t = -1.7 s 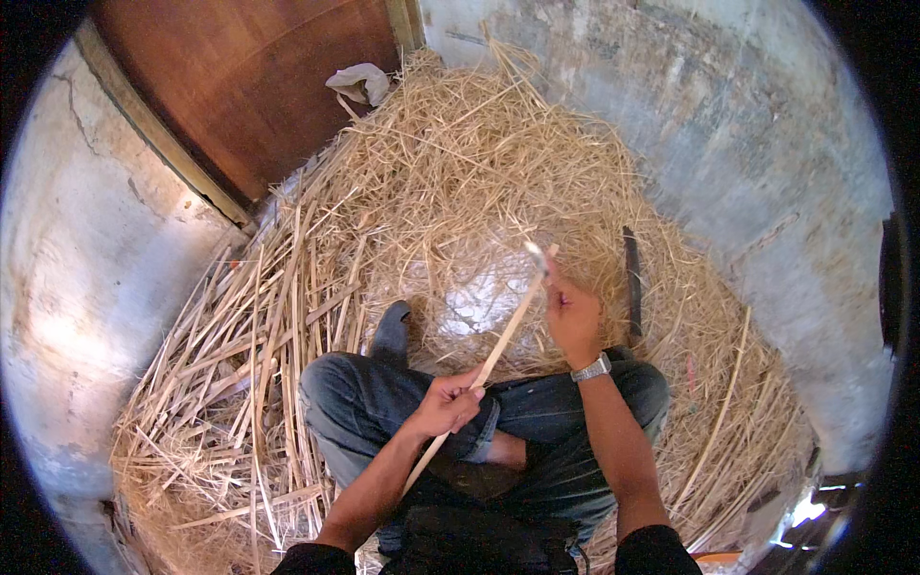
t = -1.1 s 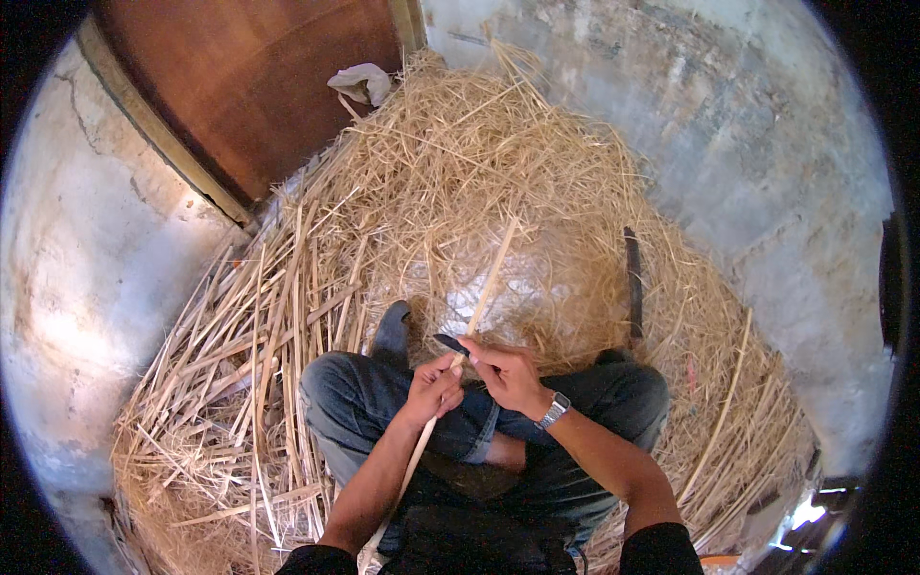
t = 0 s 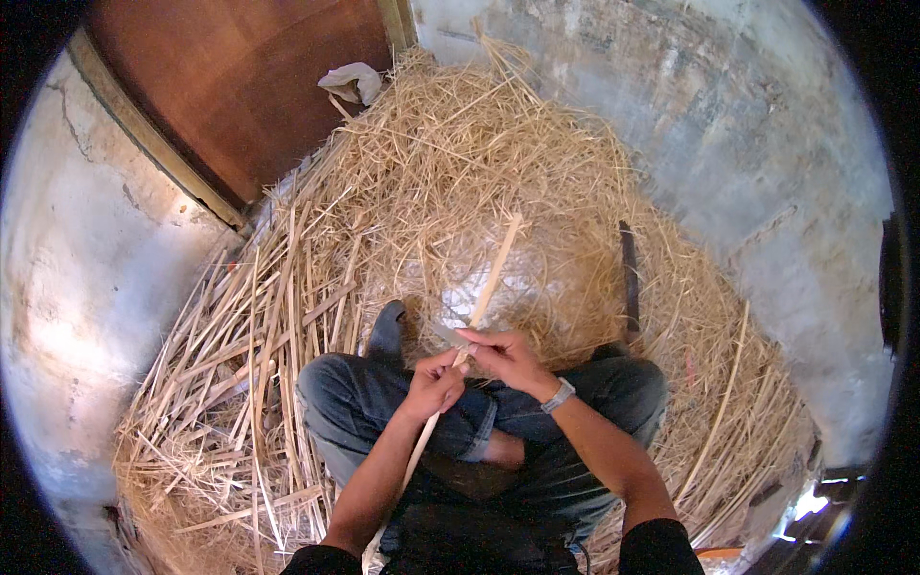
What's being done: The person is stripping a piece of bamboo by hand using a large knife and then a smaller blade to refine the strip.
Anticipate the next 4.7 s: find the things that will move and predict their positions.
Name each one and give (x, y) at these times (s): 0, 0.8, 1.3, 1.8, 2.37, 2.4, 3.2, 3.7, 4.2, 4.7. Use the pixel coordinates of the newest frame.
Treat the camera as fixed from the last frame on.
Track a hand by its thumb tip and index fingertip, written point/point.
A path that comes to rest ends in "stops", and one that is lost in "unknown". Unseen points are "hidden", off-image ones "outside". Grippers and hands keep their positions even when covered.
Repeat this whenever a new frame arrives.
small knife with pink handle: (466, 345) (489, 345) (515, 317) (495, 296) (459, 349) (468, 344) (492, 335) (495, 303) (470, 359) (496, 337)
right hand: (474, 350)/(460, 331) (476, 355)/(490, 354) (498, 330)/(500, 319) (519, 313)/(503, 286) (473, 357)/(461, 334) (474, 353)/(464, 329) (475, 346)/(491, 346) (502, 311)/(512, 319) (471, 356)/(481, 370) (477, 352)/(494, 353)

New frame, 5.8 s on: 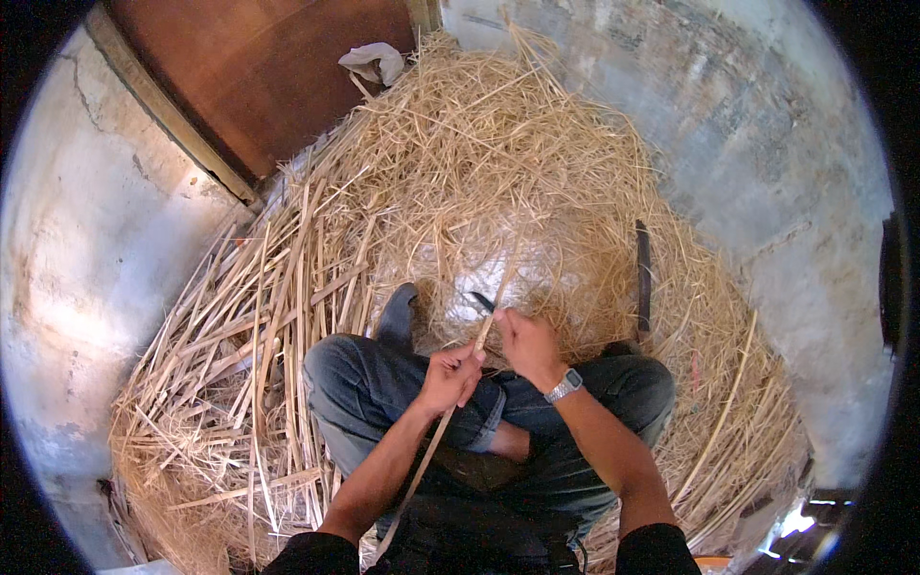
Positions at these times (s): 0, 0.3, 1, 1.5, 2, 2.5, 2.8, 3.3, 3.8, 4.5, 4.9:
long pale bamboo strip: (473, 359) (471, 362) (476, 360) (479, 361) (479, 360) (474, 357) (468, 356) (510, 376) (477, 363) (470, 366) (462, 368)
small knife with pink handle: (493, 309) (484, 327) (505, 315) (493, 339) (515, 315) (489, 322) (486, 328) (629, 251) (496, 354) (581, 274) (542, 286)
left hand: (481, 354)/(493, 359) (477, 358)/(490, 350) (487, 356)/(495, 336) (491, 356)/(497, 344) (489, 348)/(496, 327) (484, 347)/(493, 325) (479, 351)/(485, 332) (491, 403)/(511, 380) (475, 367)/(490, 362) (463, 380)/(480, 364) (455, 379)/(470, 362)
right hand: (502, 314)/(511, 327) (489, 332)/(497, 345) (503, 317)/(504, 343) (499, 342)/(504, 337) (504, 323)/(511, 331) (499, 329)/(510, 336) (490, 328)/(503, 334) (628, 244)/(627, 269) (499, 353)/(514, 354) (579, 275)/(584, 290) (534, 291)/(548, 299)

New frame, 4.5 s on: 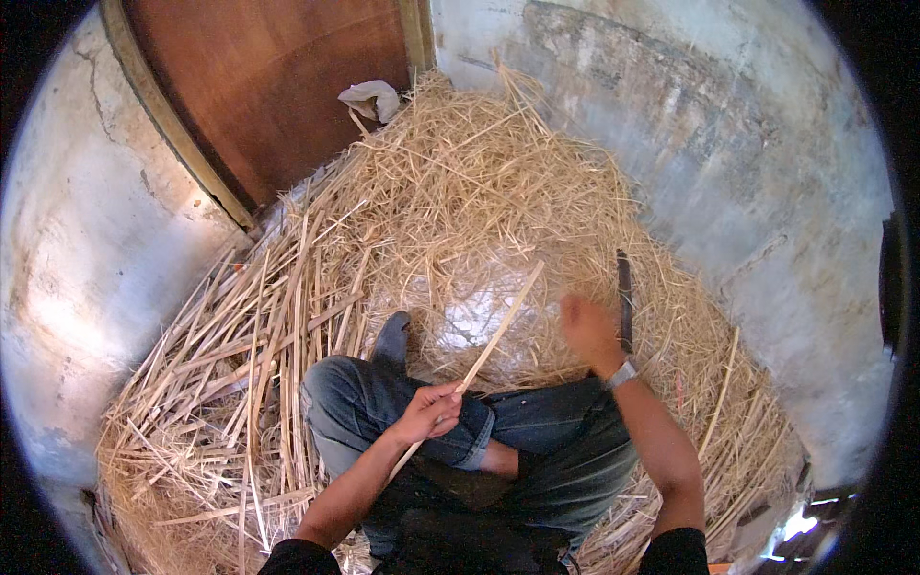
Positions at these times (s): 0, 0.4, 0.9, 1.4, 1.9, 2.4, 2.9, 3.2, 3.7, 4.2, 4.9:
long pale bamboo strip: (463, 387) (455, 388) (461, 392) (469, 409) (458, 395) (464, 400) (474, 402) (473, 401) (471, 405) (464, 401) (453, 396)
small knife with pink handle: (566, 299) (530, 312) (492, 370) (609, 263) (476, 381) (497, 358) (561, 296) (524, 314) (487, 377) (490, 341) (478, 325)
left hand: (456, 399)/(472, 385) (448, 398)/(463, 382) (462, 403)/(474, 378) (458, 436)/(470, 404) (454, 406)/(466, 387) (462, 416)/(471, 396) (467, 420)/(478, 401) (471, 417)/(479, 401) (470, 418)/(473, 411) (464, 413)/(474, 395) (448, 406)/(470, 395)
right hand: (564, 300)/(569, 314) (522, 316)/(536, 324) (493, 377)/(513, 380) (604, 257)/(612, 280) (481, 388)/(500, 389) (500, 365)/(517, 369) (566, 307)/(562, 307) (535, 337)/(526, 319) (504, 378)/(491, 364) (511, 364)/(496, 343) (494, 349)/(483, 328)

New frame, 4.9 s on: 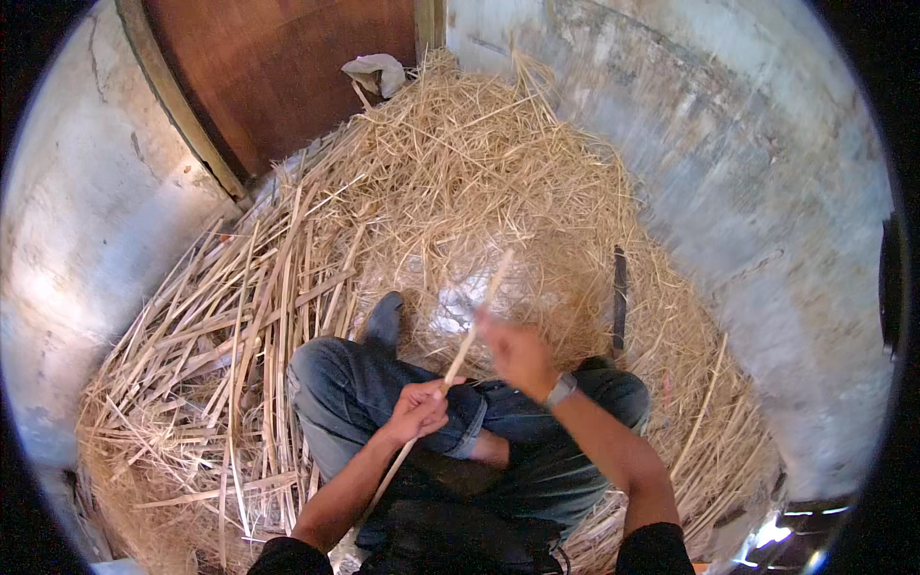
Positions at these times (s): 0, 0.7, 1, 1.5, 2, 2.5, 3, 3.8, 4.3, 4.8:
small knife with pink handle: (476, 312) (488, 333) (462, 366) (487, 370) (467, 426) (488, 352) (493, 355) (576, 298) (462, 384) (524, 307)
left hand: (441, 394)/(462, 383) (442, 393)/(469, 380) (440, 390)/(469, 379) (433, 376)/(468, 386) (440, 366)/(450, 394) (460, 395)/(469, 365) (458, 394)/(469, 364) (453, 395)/(477, 374) (452, 388)/(466, 379) (452, 393)/(473, 375)
right hand: (491, 337)/(480, 315) (493, 352)/(483, 338) (476, 372)/(468, 357) (469, 379)/(488, 381) (462, 442)/(475, 435) (467, 364)/(482, 365) (472, 367)/(473, 374) (579, 305)/(570, 320) (464, 390)/(481, 387) (520, 313)/(534, 315)

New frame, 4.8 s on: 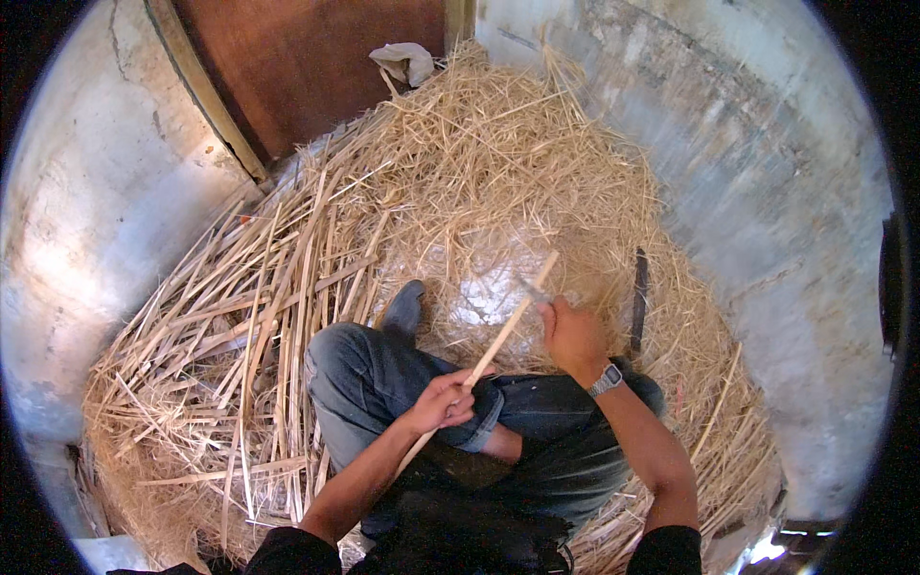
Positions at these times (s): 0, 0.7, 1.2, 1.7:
small knife with pink handle: (545, 300) (499, 351) (538, 315) (465, 405)
left hand: (469, 384)/(491, 366) (464, 384)/(483, 361) (469, 386)/(489, 368) (457, 387)/(468, 376)
right hand: (541, 306)/(554, 309) (506, 355)/(518, 356) (546, 323)/(545, 305) (519, 514)/(429, 356)

